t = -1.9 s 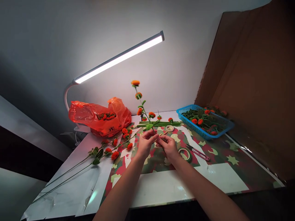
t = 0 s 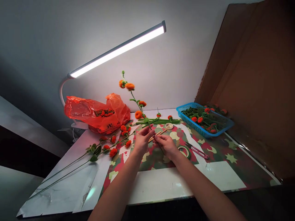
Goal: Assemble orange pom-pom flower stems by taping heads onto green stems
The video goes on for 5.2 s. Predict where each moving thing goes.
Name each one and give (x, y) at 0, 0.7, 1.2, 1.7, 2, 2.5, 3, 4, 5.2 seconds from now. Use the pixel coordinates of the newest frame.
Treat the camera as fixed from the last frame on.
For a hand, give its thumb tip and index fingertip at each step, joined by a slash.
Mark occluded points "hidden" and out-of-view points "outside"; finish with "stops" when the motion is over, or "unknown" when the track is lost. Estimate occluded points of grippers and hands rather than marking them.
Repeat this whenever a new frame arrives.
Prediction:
orange pom-pom flower stem: (141, 110) (142, 114) (139, 114) (143, 113) (144, 113) (146, 112) (140, 112) (148, 111) (146, 107)
right hand: (155, 136)/(154, 139) (154, 139)/(151, 142) (154, 137)/(153, 140) (154, 138)/(152, 142) (153, 141)/(153, 146) (154, 139)/(154, 142) (156, 138)/(156, 141) (154, 139)/(155, 141) (157, 140)/(156, 144)

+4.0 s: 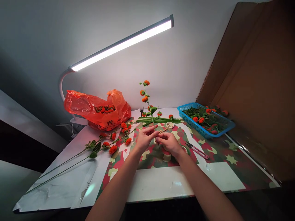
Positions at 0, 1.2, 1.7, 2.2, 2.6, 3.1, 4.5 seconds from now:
orange pom-pom flower stem: (150, 109) (148, 105) (142, 107) (145, 104) stops
left hand: (160, 133)/(159, 127) (157, 131)/(157, 127) (159, 131)/(156, 123) (156, 129)/(155, 122) (156, 129)/(154, 121) (156, 130)/(157, 122) (157, 130)/(157, 127)

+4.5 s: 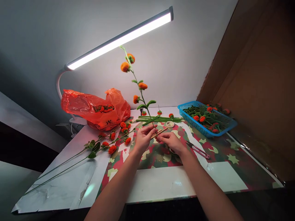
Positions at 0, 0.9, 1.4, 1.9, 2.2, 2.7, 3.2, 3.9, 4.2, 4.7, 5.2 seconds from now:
orange pom-pom flower stem: (144, 101) (144, 101) (149, 102) (153, 103) (143, 101) (170, 102) (148, 101) (144, 101) (136, 107) (153, 101) (145, 96)
left hand: (157, 129)/(157, 126) (158, 131)/(158, 126) (157, 130)/(157, 126) (159, 132)/(158, 124) (158, 132)/(157, 126) (162, 134)/(161, 134) (158, 131)/(159, 130) (158, 130)/(158, 130) (156, 129)/(156, 129) (160, 132)/(157, 132) (158, 130)/(159, 130)

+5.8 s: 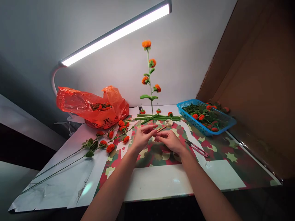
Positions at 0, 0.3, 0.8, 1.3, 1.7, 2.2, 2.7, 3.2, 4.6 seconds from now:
orange pom-pom flower stem: (151, 93) (149, 95) (159, 96) (156, 95) (147, 98) (158, 100) (143, 98) (152, 104) (156, 127)
left hand: (158, 131)/(158, 127) (158, 131)/(157, 124) (157, 133)/(160, 126) (157, 131)/(158, 127) (156, 131)/(155, 122) (159, 132)/(158, 126) (155, 129)/(155, 122) (158, 134)/(157, 126) (162, 165)/(160, 168)
right hand: (155, 137)/(153, 138) (155, 137)/(154, 140) (156, 141)/(155, 146) (155, 140)/(156, 145) (155, 140)/(157, 146) (153, 145)/(158, 147) (156, 141)/(157, 145) (157, 146)/(158, 151) (159, 166)/(159, 172)

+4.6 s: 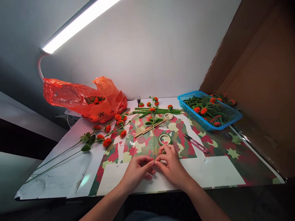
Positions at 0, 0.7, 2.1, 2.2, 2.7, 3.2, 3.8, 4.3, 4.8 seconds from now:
orange pom-pom flower stem: (153, 122) (155, 121) (159, 123) (161, 120) (163, 142) (149, 146) (115, 160) (115, 168) (110, 172)
left hand: (158, 161)/(157, 163) (161, 160)/(157, 162) (160, 164)/(155, 163) (161, 168)/(155, 166) (147, 220)/(144, 208) outside outside outside outside/(105, 210)
right hand: (155, 161)/(155, 167) (161, 160)/(158, 166) (159, 158)/(158, 161) (160, 158)/(158, 159) (163, 159)/(157, 155) (137, 183)/(134, 175) (93, 214)/(99, 207) (101, 212)/(101, 210) (104, 215)/(101, 213)

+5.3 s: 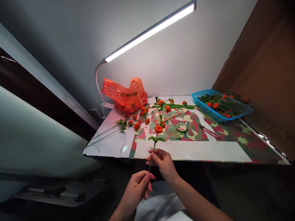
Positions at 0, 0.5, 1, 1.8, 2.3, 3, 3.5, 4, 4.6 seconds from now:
orange pom-pom flower stem: (157, 133) (154, 134) (126, 123) (125, 122) (126, 125) (125, 123) stops
green floral tape roll: (182, 128) (182, 128) (182, 128) (182, 128) (182, 128) (182, 128) (183, 122) (185, 122) (189, 123)
left hand: (151, 173)/(153, 181) (136, 169)/(134, 182) (96, 135)/(95, 141) (97, 135)/(99, 137) (101, 137)/(101, 138) (137, 133)/(138, 129) (177, 121)/(177, 119) (176, 124)/(178, 125) (170, 121)/(171, 123)
right hand: (151, 153)/(150, 153) (145, 152)/(141, 148) (150, 154)/(146, 151) (156, 150)/(151, 148) (157, 152)/(152, 149) (204, 137)/(201, 137) (186, 126)/(184, 126) (186, 125)/(185, 126) (190, 126)/(191, 127)

